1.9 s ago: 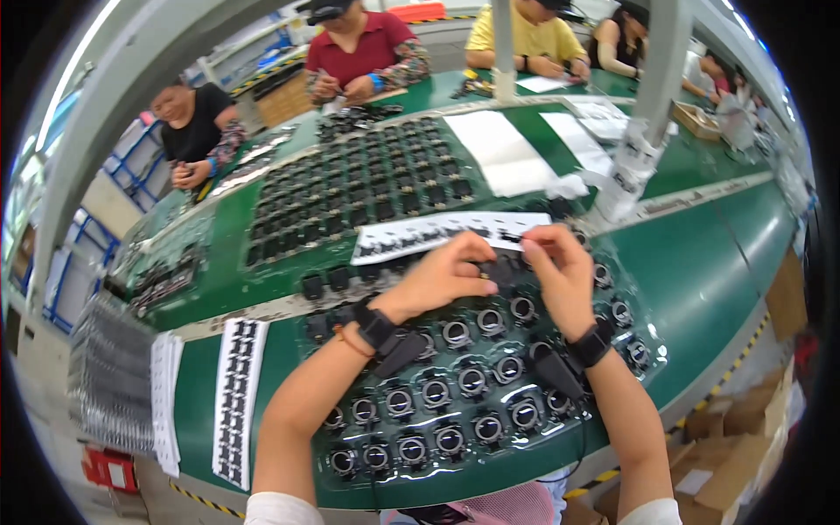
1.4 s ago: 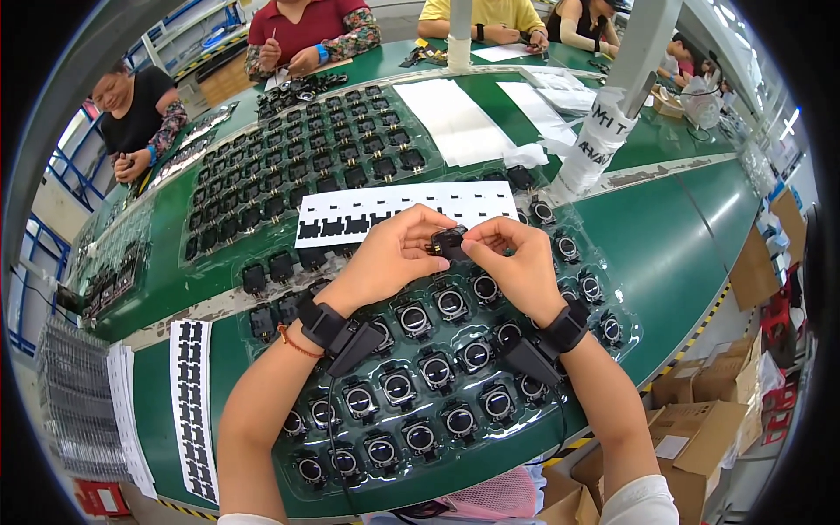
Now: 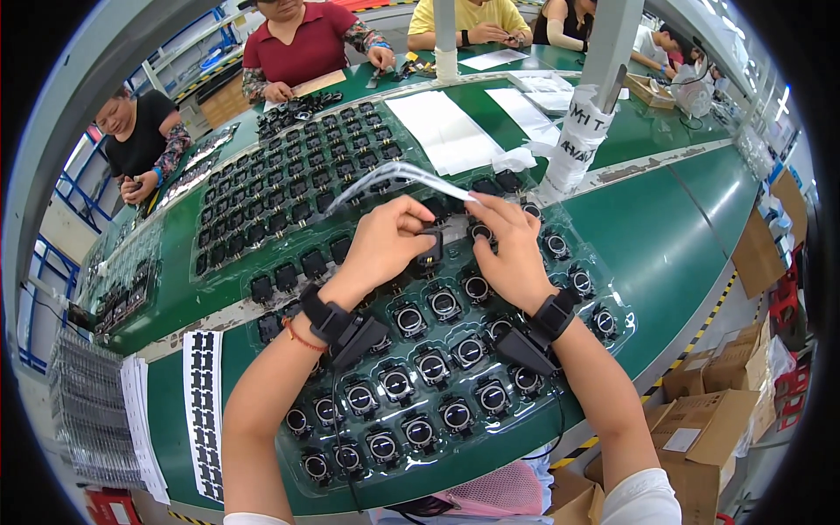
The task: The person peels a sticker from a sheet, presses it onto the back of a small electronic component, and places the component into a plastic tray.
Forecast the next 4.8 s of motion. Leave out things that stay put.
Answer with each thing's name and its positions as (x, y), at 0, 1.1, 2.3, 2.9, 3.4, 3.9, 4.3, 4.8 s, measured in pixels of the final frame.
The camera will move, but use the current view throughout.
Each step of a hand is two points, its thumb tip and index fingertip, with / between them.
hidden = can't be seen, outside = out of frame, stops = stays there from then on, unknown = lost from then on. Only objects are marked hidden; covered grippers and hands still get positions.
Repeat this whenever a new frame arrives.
white sticker sheet: (400, 177) (449, 184) (431, 180) (482, 184) (456, 196) (501, 196) (459, 203) (450, 201)
small black electronic component: (429, 248) (458, 247) hidden hidden hidden hidden hidden hidden
small black electronic component: hidden hidden hidden hidden (477, 229) (452, 232) (452, 233) (447, 228)
black die-cut sticker: (429, 244) (458, 246) hidden hidden hidden hidden hidden hidden
black die-cut sticker: hidden (474, 209) (482, 205) (508, 180) (496, 198) (460, 226) (455, 229) (449, 225)
left hand: (431, 242)/(430, 223) (431, 199)/(433, 195) (460, 217)/(463, 205) (482, 235)/(494, 220) (481, 239)/(461, 229) (455, 255)/(455, 215) (455, 255)/(459, 216) (456, 248)/(458, 215)
right hand: (485, 241)/(473, 206) (496, 236)/(480, 229) (495, 214)/(491, 210) (513, 199)/(518, 183) (507, 202)/(510, 196) (475, 226)/(475, 215) (472, 235)/(469, 226) (470, 233)/(469, 224)

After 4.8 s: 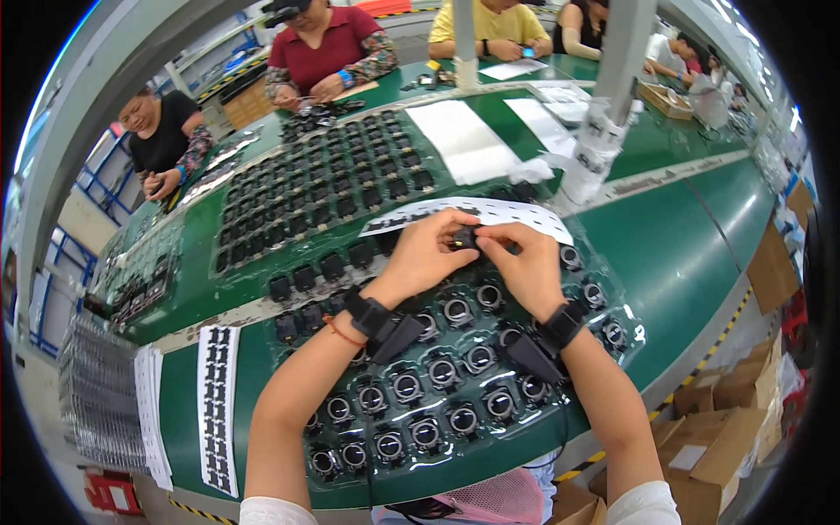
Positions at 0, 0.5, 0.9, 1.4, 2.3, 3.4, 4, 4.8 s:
white sticker sheet: (470, 211) (456, 211) (453, 203) (469, 194) (531, 160) (449, 194) (452, 193) (454, 205)
small black electronic component: (466, 238) (468, 240) (468, 243) (484, 236) (504, 244) (476, 258) (476, 258) hidden
black die-cut sticker: (467, 235) (468, 238) (468, 240) (482, 241) (504, 243) (476, 256) (476, 256) hidden
left hand: (475, 257)/(478, 225) (470, 244)/(473, 226) (474, 246)/(472, 231) (492, 242)/(497, 226) (504, 237)/(499, 225) (447, 199)/(457, 194) (476, 231)/(480, 219) (488, 248)/(478, 202)
right hand: (488, 243)/(487, 234) (523, 246)/(514, 232) (520, 246)/(509, 221) (536, 233)/(536, 197) (542, 231)/(560, 192) (507, 253)/(491, 240) (491, 241)/(496, 222) (501, 240)/(500, 234)

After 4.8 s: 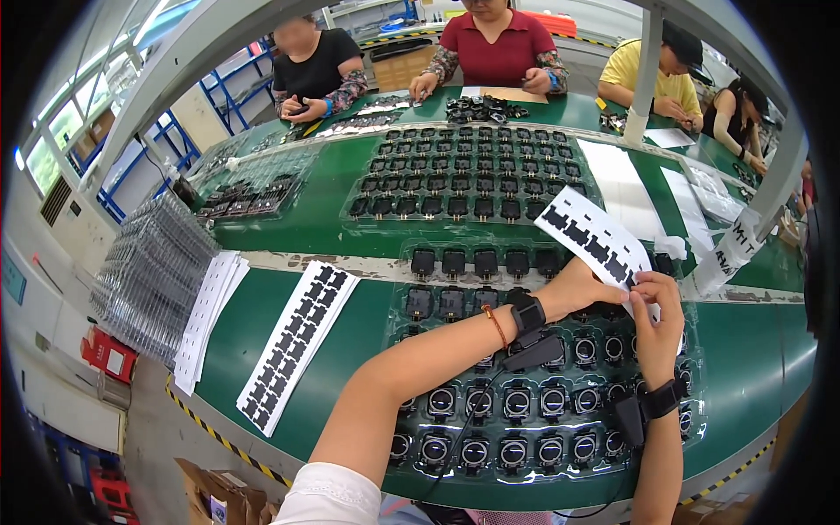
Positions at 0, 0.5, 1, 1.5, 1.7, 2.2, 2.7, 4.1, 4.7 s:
white sticker sheet: (610, 249) (613, 261) (615, 258) (614, 259) (616, 263) (615, 268) (621, 270) (611, 270) (609, 267)
black die-cut sticker: (631, 280) (628, 288) (633, 292) (631, 292) (640, 296) (633, 287) (645, 282) (623, 291) (622, 292)
left hand: (625, 301)/(628, 256) (622, 298)/(626, 258) (623, 302)/(625, 265) (620, 298)/(622, 257) (620, 298)/(622, 257) (617, 297)/(621, 266) (621, 297)/(623, 266) stops
right hand: (638, 298)/(639, 293) (638, 296)/(638, 294) (644, 295)/(645, 296) (643, 295)/(644, 296) (648, 295)/(649, 296) (647, 292)/(647, 292) (653, 289)/(657, 291) (630, 299)/(634, 304) (629, 298)/(635, 307)

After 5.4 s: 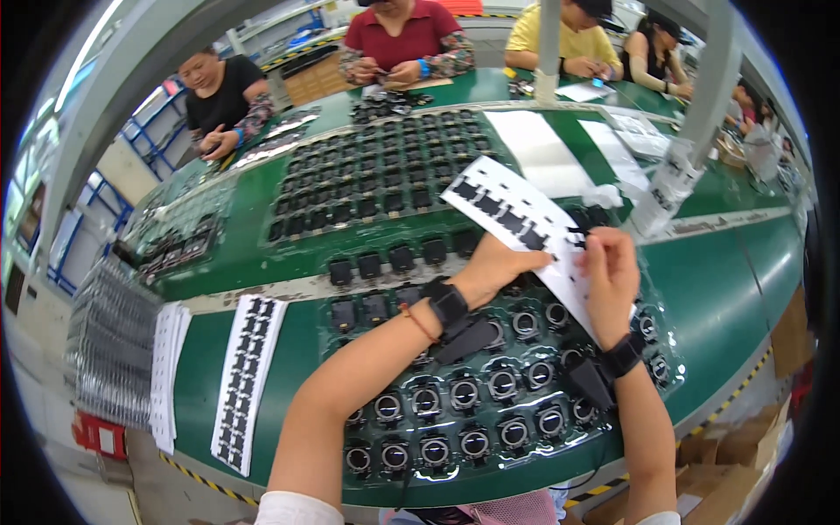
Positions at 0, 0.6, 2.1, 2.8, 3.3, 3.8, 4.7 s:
black die-cut sticker: (579, 240) (575, 237) (560, 251) (556, 252) (554, 249) (543, 250) (555, 251)
right hand: (592, 243)/(592, 241) (586, 245)/(585, 246) (572, 254)/(578, 235) (567, 257)/(570, 245) (567, 253)/(570, 242) (554, 256)/(557, 242) (565, 256)/(569, 240)

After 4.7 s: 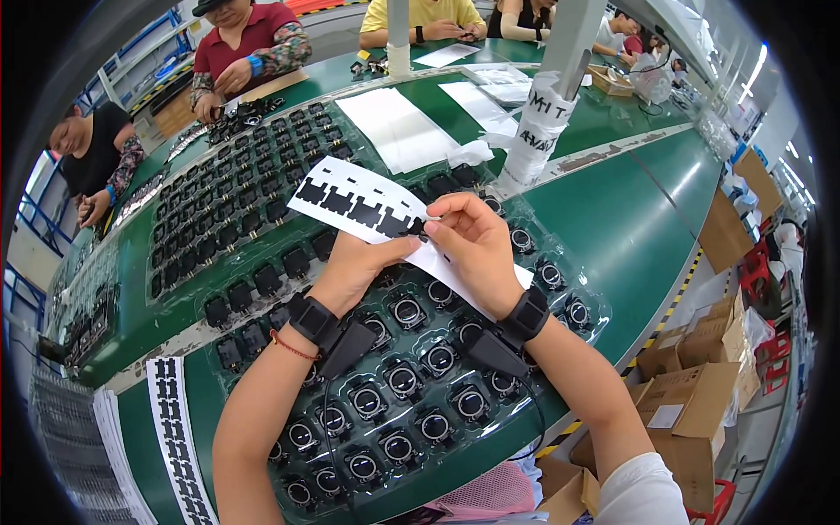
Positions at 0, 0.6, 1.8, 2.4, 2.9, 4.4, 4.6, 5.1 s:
white sticker sheet: (404, 220) (399, 216) (397, 216) (398, 223) (398, 222) (388, 217) stops
right hand: (429, 229)/(430, 211) (426, 231)/(429, 218) (426, 231)/(428, 219) (434, 215)/(429, 215) (429, 224)/(424, 218) (423, 232)/(421, 230) stops

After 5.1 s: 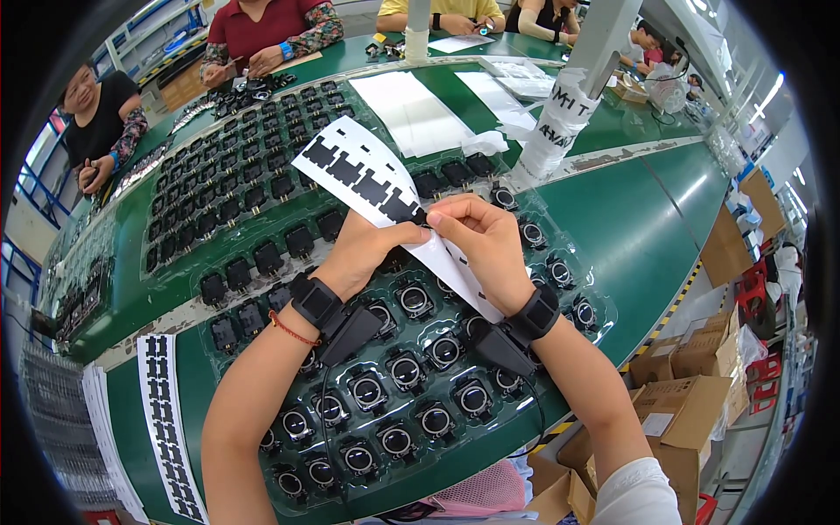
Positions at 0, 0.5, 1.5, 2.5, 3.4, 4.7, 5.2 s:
white sticker sheet: (400, 199) (406, 206) (395, 184) (415, 163) (402, 158) stops
black die-cut sticker: (420, 217) (433, 199) (501, 166) (487, 165) (421, 219) (415, 219) (404, 220)
left hand: (426, 235)/(416, 200) (417, 222)/(411, 192) (419, 211)/(428, 208) (487, 205)/(493, 199) (398, 226)/(409, 205) (406, 239)/(415, 204) (397, 234)/(398, 210)
right hand: (435, 221)/(432, 216) (449, 205)/(446, 200) (497, 183)/(517, 163) (496, 185)/(502, 176) (451, 209)/(454, 199) (434, 227)/(433, 220) (428, 238)/(420, 224)

